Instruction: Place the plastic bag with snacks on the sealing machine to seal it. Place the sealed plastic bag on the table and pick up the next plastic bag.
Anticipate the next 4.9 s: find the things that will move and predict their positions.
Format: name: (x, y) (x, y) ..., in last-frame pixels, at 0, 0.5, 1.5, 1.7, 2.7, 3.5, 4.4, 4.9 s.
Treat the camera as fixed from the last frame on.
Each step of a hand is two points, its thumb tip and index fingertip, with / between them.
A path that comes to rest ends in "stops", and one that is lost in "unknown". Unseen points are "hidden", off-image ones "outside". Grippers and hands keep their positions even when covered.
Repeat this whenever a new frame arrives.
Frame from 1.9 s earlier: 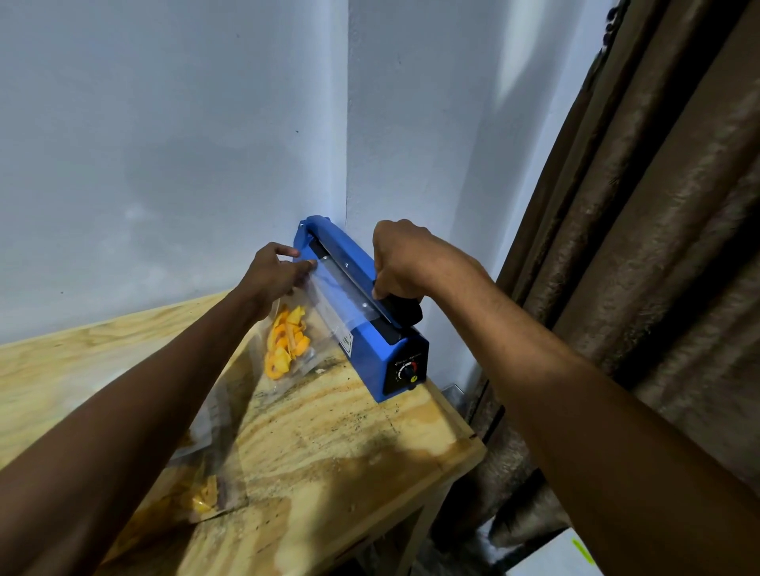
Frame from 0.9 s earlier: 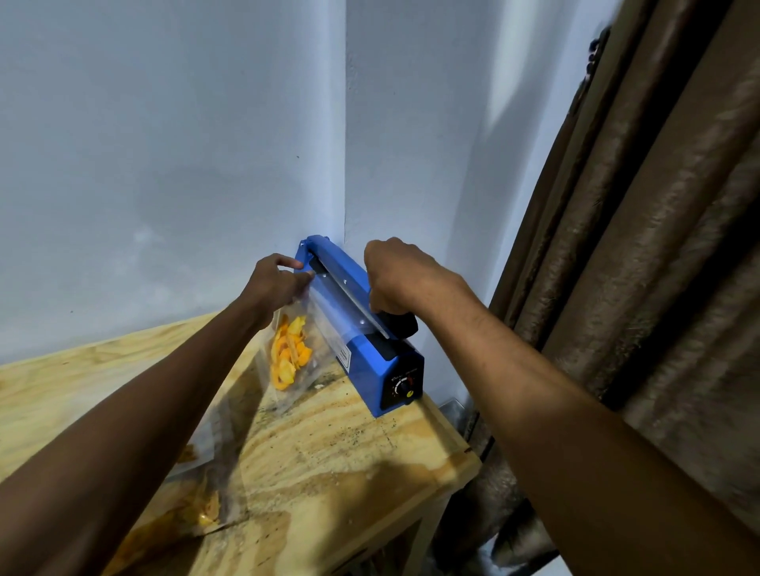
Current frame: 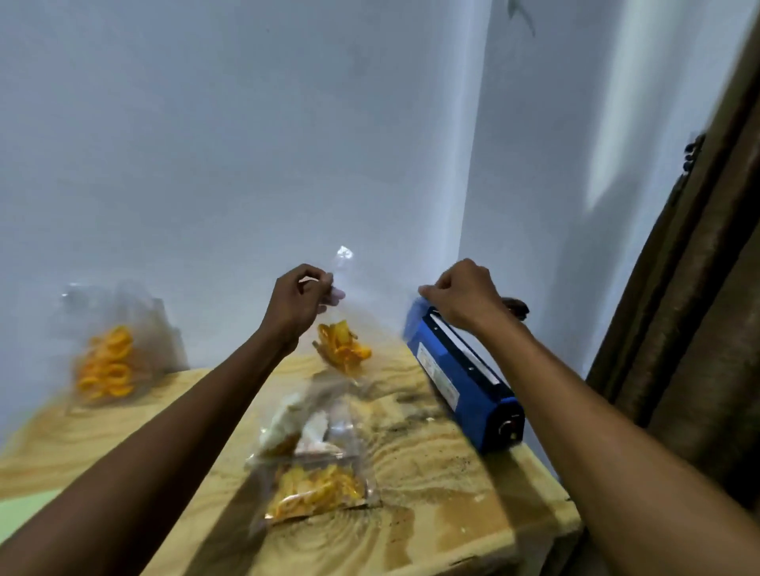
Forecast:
clear bag of mixed yellow and orange snacks: (350, 327) (307, 399) (288, 437) stops
clear bag of orange ring snacks: (104, 354) (104, 354) (104, 354) (104, 354) (108, 327) (330, 308) (349, 304) (355, 314)
left hand: (330, 273)/(330, 284) (255, 344)/(250, 358) (155, 351)/(149, 366) (82, 343)/(66, 336) (44, 298)/(69, 322) (274, 246)/(288, 262) (291, 238)/(306, 255) (305, 241)/(319, 257)
right hand: (421, 287)/(447, 308) (332, 341)/(334, 350) (200, 338)/(213, 356) (141, 347)/(160, 353) (140, 281)/(140, 287) (366, 260)/(369, 268) (353, 296)/(370, 282) (352, 296)/(359, 284)

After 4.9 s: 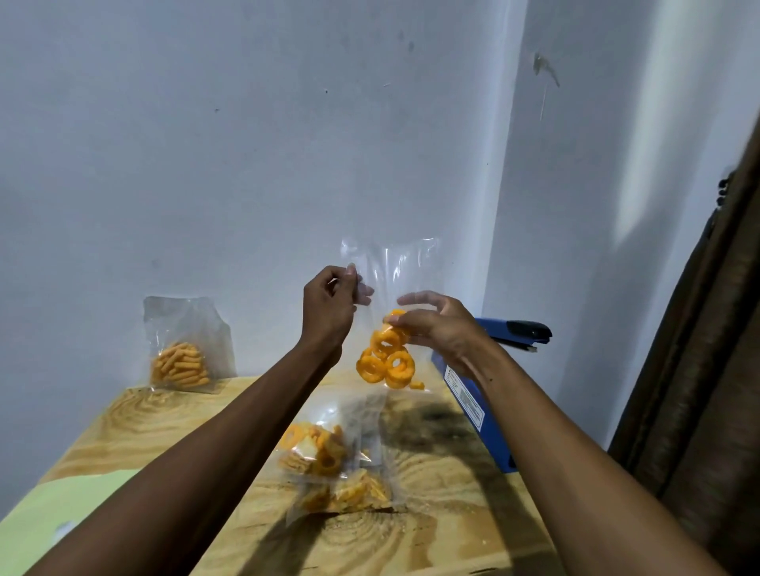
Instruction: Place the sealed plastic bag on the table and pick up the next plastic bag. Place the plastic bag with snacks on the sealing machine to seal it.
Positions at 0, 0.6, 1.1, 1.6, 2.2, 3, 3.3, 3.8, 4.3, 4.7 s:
clear bag of orange ring snacks: (388, 329) (386, 344) (396, 338) (411, 345) (414, 371) (444, 393) (442, 393) stops
blue heat sealer lever with black handle: (503, 331) (503, 331) (503, 331) (503, 331) (503, 331) (487, 337) (485, 338) (485, 338) (485, 342) (485, 353)
left hand: (348, 264)/(359, 279) (354, 295)/(360, 300) (360, 287)/(367, 297) (373, 292)/(385, 300) (414, 309)/(420, 325) (460, 338)/(463, 352) stops
right hand: (386, 313)/(393, 303) (428, 299)/(419, 305) (449, 304)/(438, 308) (456, 322)/(454, 328) (486, 276)/(491, 308) (502, 325)/(507, 318) (503, 326)/(506, 320) (499, 325)/(505, 320) (500, 333)/(506, 325) (494, 347)/(510, 334)

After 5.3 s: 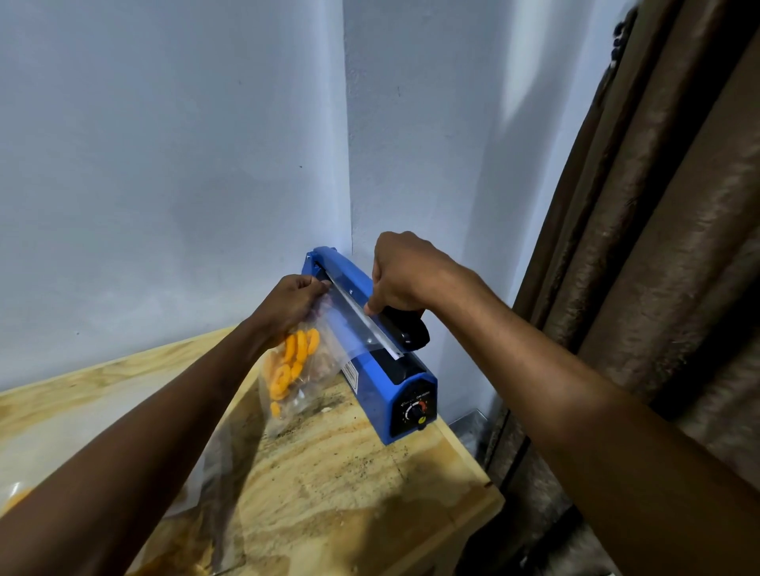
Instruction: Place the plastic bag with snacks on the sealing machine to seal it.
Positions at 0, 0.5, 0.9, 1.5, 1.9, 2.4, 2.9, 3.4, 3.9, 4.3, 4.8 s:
clear bag of orange ring snacks: (305, 354) (304, 353) (303, 353) (300, 356) (300, 360) (300, 360) (300, 357) (300, 353) (191, 322) (51, 316) (94, 427)
blue heat sealer lever with black handle: (367, 295) (366, 301) (365, 300) (364, 302) (361, 300) (361, 301) (358, 299) (361, 260) (370, 257) stops
left hand: (326, 278)/(331, 299) (327, 278)/(331, 299) (326, 277)/(332, 299) (329, 284)/(326, 304) (330, 285)/(324, 306) (327, 283)/(323, 306) (327, 284)/(322, 303) (325, 273)/(316, 290) (188, 224)/(182, 247) outside (20, 394)/(7, 376)
right hand: (365, 309)/(376, 282) (362, 317)/(377, 290) (374, 307)/(376, 297) (375, 311)/(376, 301) (373, 311)/(376, 296) (373, 307)/(376, 291) (374, 304)/(377, 293) (368, 245)/(370, 235) (327, 221)/(336, 226) (100, 246)/(179, 267) (155, 366)/(148, 365)

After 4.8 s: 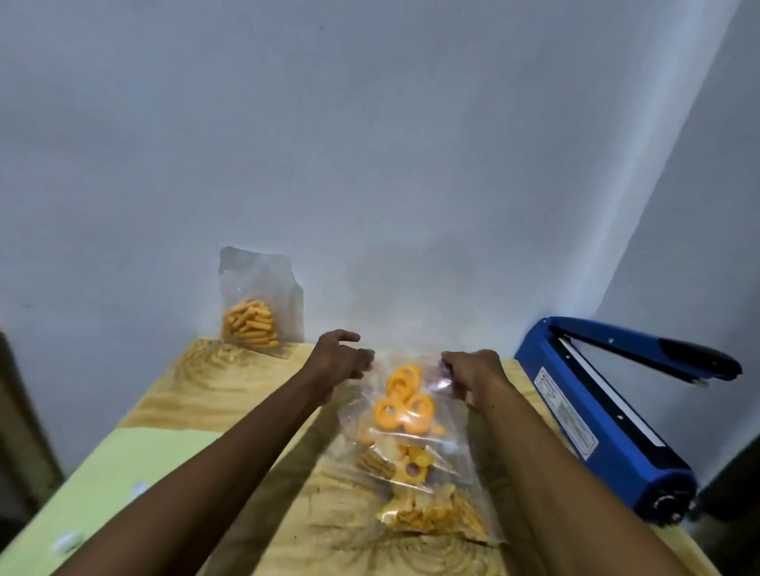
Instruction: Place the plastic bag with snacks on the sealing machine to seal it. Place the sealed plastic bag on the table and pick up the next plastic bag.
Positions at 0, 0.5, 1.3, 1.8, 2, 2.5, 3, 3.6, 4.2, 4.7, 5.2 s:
clear bag of orange ring snacks: (404, 394) (392, 379) stops
clear bag of orange stick snacks: (255, 308) (255, 308) (256, 309) (314, 286) (373, 291) (508, 319) (531, 335) (550, 358) (537, 407) stops
left hand: (372, 354)/(361, 340) (353, 351)/(353, 357) (231, 291)/(212, 280) (275, 245)/(284, 257) (338, 243)/(348, 254) (459, 259)/(474, 273) (482, 270)/(497, 281) (506, 295)/(512, 305) (553, 342)/(554, 359) (560, 352)/(564, 366) (558, 350)/(560, 365)
right hand: (443, 368)/(442, 366) (439, 352)/(453, 352) (272, 300)/(276, 304) (345, 275)/(341, 283) (414, 260)/(406, 268) (579, 287)/(558, 298) (611, 305)/(601, 313) (622, 351)/(619, 362) (669, 310)/(680, 321) (650, 338)/(658, 331) (650, 350)/(661, 342)

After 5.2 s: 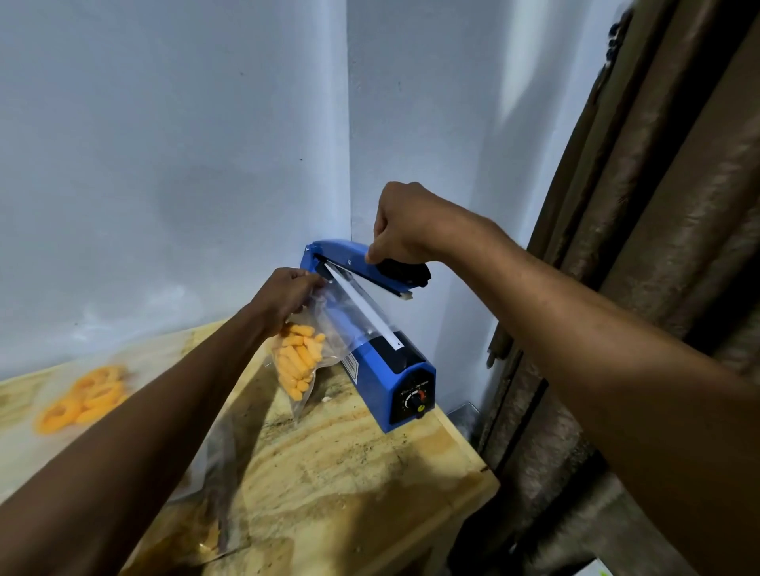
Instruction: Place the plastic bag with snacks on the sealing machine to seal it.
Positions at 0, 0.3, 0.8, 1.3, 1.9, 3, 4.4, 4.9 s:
clear bag of orange stick snacks: (310, 348) (310, 350) (309, 349) (309, 349) (304, 354) (304, 353) (178, 318) outside
blue heat sealer lever with black handle: (369, 261) (369, 268) (368, 281) (366, 290) (366, 293) (365, 292) (306, 261) (306, 261)
left hand: (321, 278)/(326, 292) (320, 279)/(326, 293) (321, 279)/(326, 293) (321, 279)/(325, 294) (328, 284)/(322, 298) (315, 287)/(313, 299) (115, 229)/(123, 252) outside
right hand: (371, 254)/(379, 242) (364, 271)/(377, 251) (365, 290)/(380, 267) (366, 308)/(381, 283) (374, 310)/(382, 294) (373, 309)/(381, 291) (288, 208)/(301, 227) outside

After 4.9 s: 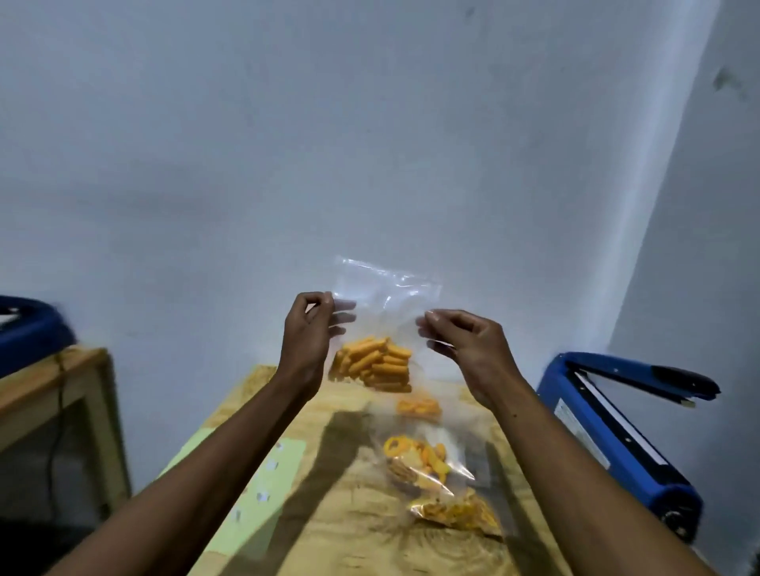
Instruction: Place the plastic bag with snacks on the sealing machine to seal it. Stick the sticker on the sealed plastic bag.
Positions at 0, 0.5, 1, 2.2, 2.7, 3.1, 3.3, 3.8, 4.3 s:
clear bag of orange stick snacks: (378, 338) (302, 367) (194, 386) (235, 406) (257, 405) (293, 405) (305, 409) (301, 403) (302, 404)
small white sticker: hidden hidden (263, 492) (266, 511) (274, 505) (295, 387) (295, 360) (291, 358) (288, 360)
left hand: (326, 293)/(337, 299) (273, 350)/(258, 346) (162, 370)/(145, 367) (206, 389)/(193, 384) (231, 387)/(213, 370) (270, 382)/(269, 365) (285, 377)/(290, 360) (286, 352)/(294, 354) (276, 354)/(261, 322)
right hand: (431, 317)/(424, 318) (355, 322)/(348, 330) (261, 485)/(266, 484) (267, 500)/(260, 507) (281, 500)/(280, 504) (293, 386)/(296, 385) (299, 361)/(299, 365) (295, 354)/(293, 362) (300, 356)/(295, 361)

